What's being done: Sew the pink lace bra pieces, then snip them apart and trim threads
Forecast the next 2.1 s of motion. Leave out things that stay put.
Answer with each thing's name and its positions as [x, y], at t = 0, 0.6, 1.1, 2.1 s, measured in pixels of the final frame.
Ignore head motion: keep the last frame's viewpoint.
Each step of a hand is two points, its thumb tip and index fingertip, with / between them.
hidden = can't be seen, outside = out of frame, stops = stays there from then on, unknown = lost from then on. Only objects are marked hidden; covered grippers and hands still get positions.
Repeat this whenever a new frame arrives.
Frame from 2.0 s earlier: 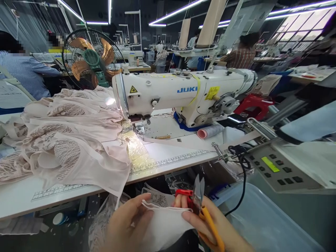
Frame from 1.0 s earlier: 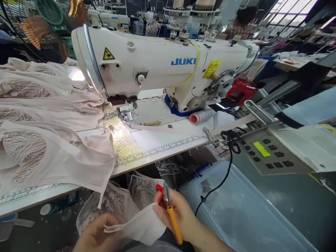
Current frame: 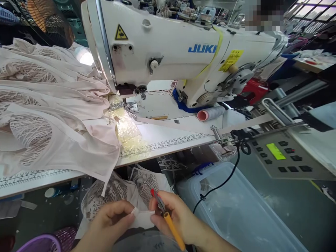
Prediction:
scissors with orange and red handles: [165, 213] [176, 217] [175, 218] [172, 217]
pink lace bra piece: [129, 203] [116, 211] [116, 211] [117, 208]
left hand: [137, 212]/[137, 223] [143, 217]/[138, 228] [144, 216]/[136, 226] [144, 214]/[140, 222]
right hand: [153, 221]/[162, 214] [186, 234]/[186, 220] [182, 238]/[190, 220] [160, 225]/[177, 220]

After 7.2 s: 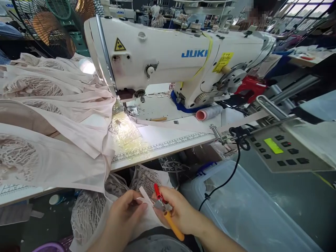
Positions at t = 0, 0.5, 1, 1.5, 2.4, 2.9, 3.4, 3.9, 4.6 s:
scissors with orange and red handles: [165, 209] [160, 207] [159, 211] [170, 210] [147, 201] [165, 213] [184, 211] [153, 221] [160, 212]
pink lace bra piece: [108, 216] [105, 214] [107, 213] [125, 212] [127, 215] [127, 217] [138, 218] [120, 209] [123, 208]
left hand: [143, 203]/[141, 208] [143, 201]/[139, 198] [139, 203]/[140, 210] [132, 204]/[127, 210] unknown
right hand: [155, 209]/[163, 209] [148, 209]/[159, 205] [151, 211]/[158, 209] [158, 211]/[163, 209] [152, 219]/[153, 205] [151, 221]/[158, 213] [169, 208]/[172, 209] [151, 223]/[156, 217] [149, 216]/[158, 213]

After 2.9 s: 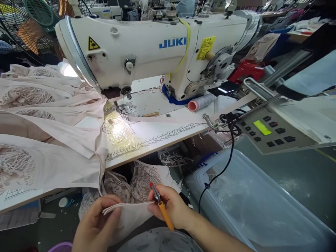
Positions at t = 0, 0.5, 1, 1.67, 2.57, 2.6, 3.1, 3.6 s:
scissors with orange and red handles: [160, 204] [176, 200] [148, 212] [156, 204] [172, 207] stops
pink lace bra piece: [123, 210] [132, 210] [117, 203] [120, 203] [112, 209] stops
right hand: [146, 213]/[153, 204] [161, 198]/[164, 200] [147, 214]/[151, 208] [145, 208]/[154, 205] [172, 238]/[182, 214] [172, 235]/[182, 213] [171, 234]/[183, 207] [169, 232]/[185, 208]

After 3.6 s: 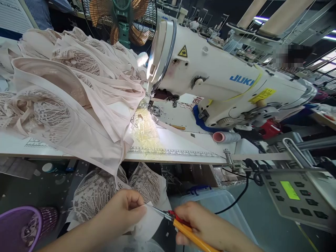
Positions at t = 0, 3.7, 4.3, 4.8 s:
scissors with orange and red handles: [177, 223] [175, 214] [150, 194] [152, 188]
pink lace bra piece: [59, 120] [109, 212] [104, 217] [104, 208]
left hand: [149, 211]/[141, 215] [131, 212]/[134, 223] [123, 226]/[119, 227] [133, 207]/[144, 209]
right hand: [172, 248]/[191, 230] [163, 230]/[159, 216] [148, 215]/[158, 195] [148, 206]/[149, 197]

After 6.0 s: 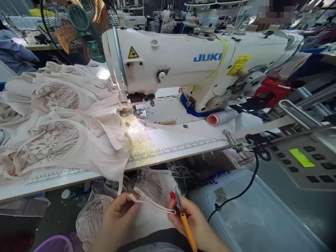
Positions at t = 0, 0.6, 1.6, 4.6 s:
scissors with orange and red handles: [182, 213] [178, 215] hidden [181, 220]
pink lace bra piece: [126, 218] [123, 222] [102, 233] [142, 218]
left hand: [141, 201]/[139, 203] [136, 204]/[134, 214] [138, 214]/[134, 215] [151, 211]/[152, 221]

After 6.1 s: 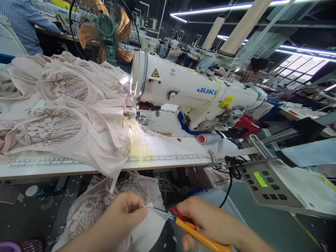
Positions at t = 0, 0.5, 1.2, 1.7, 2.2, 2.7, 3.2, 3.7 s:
scissors with orange and red handles: [180, 220] [178, 217] [194, 199] [189, 188] [185, 179] [150, 151] [154, 182] [158, 216]
pink lace bra piece: [123, 213] [121, 212] [124, 212] [115, 203] [106, 193] stops
pink lace bra piece: [60, 134] [60, 134] [60, 134] [60, 134] [60, 134] [71, 142] [80, 182] [91, 234]
left hand: [152, 211]/[140, 218] [152, 212]/[141, 218] [135, 221]/[137, 190] unknown
right hand: outside/[195, 226] [170, 235]/[189, 224] [172, 205]/[171, 204] unknown

